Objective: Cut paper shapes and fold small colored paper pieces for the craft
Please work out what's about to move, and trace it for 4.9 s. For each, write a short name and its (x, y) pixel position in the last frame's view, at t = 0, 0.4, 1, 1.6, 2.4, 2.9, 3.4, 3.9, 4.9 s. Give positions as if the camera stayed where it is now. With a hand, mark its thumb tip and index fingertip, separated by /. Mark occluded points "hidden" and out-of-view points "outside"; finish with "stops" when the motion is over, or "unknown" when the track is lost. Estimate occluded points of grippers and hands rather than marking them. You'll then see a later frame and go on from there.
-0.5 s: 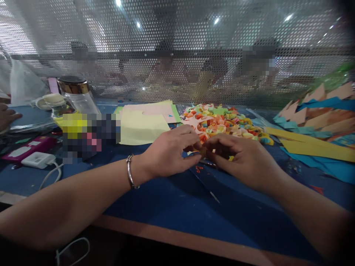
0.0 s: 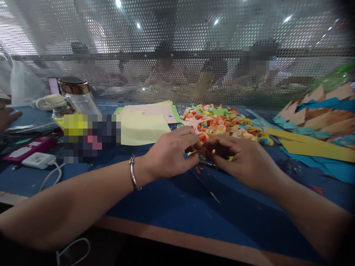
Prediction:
small folded paper flower: (202, 151) (204, 151) (203, 149) (206, 147) (204, 149) (204, 147) (205, 148) (205, 148) (208, 148)
right hand: (202, 152)/(204, 157) (204, 151)/(205, 156) (204, 149)/(201, 152) (208, 147)/(206, 151) (206, 150)/(204, 154) (206, 148)/(205, 154) (209, 148)/(203, 152) (210, 149)/(206, 154) (213, 149)/(209, 154)

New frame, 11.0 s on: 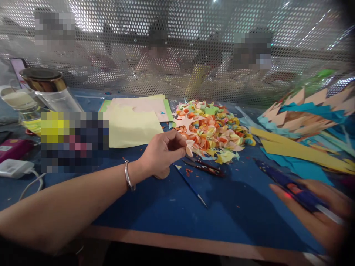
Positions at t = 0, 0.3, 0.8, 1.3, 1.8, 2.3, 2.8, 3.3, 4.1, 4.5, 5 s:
small folded paper flower: (189, 150) (184, 142) (186, 144) (189, 147) (194, 157) (197, 159) (196, 159) (196, 158) (197, 154) (196, 156) (196, 157)
left hand: (189, 154)/(183, 147) (183, 142)/(180, 138) (185, 144)/(182, 141) (187, 150)/(184, 146) (190, 161)/(191, 159) (189, 163)/(193, 164) (188, 162)/(193, 165) (188, 162)/(190, 163) (190, 155)/(193, 161) (186, 157)/(193, 161) (188, 160)/(195, 165)

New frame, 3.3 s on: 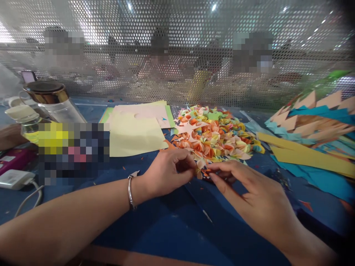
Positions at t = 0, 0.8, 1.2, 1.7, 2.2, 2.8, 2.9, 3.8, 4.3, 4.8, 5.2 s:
small folded paper flower: (200, 168) (201, 165) (200, 167) (200, 168) (199, 166) (195, 157) (193, 156) (198, 121) hidden hidden hidden
left hand: (192, 173)/(194, 174) (193, 166)/(197, 173) (190, 168)/(197, 172) (192, 171)/(199, 177) (190, 169)/(197, 174) (187, 158)/(189, 161) (186, 157)/(188, 159) (195, 132)/(195, 129) (198, 193)/(206, 189) (205, 207)/(224, 196) (193, 188)/(202, 190)
right hand: (214, 175)/(208, 170) (207, 172)/(203, 173) (204, 171)/(203, 171) (203, 171)/(203, 173) (205, 170)/(203, 168) (210, 170)/(208, 170) (207, 174)/(204, 176) (195, 183)/(195, 190) (198, 189)/(190, 189) (197, 183)/(194, 185) (194, 186)/(191, 188)

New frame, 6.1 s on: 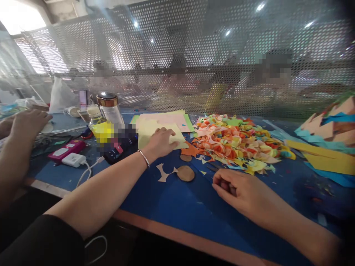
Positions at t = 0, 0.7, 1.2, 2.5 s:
orange paper scrap: (190, 150) (193, 142) (212, 157) (211, 178)
left hand: (177, 142)/(173, 136) (191, 148)/(188, 148) (215, 166)/(201, 166) (179, 150)/(176, 138)
right hand: (213, 185)/(218, 191) (213, 183)/(219, 190) (223, 166)/(225, 167) (218, 179)/(229, 188)

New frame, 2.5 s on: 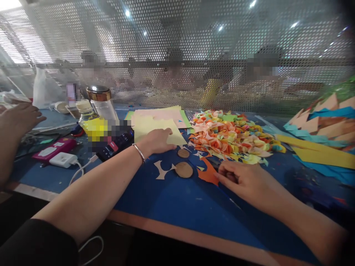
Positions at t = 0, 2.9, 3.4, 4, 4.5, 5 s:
pale yellow paper sheet: (155, 129) hidden hidden (174, 106) (176, 111) (179, 130)
larger brown cardboard disc: (184, 170) (183, 168) (186, 162) (199, 145) stops
right hand: (215, 174)/(225, 183) (184, 162)/(185, 155) (186, 169)/(185, 154) (200, 151)/(202, 136) stops

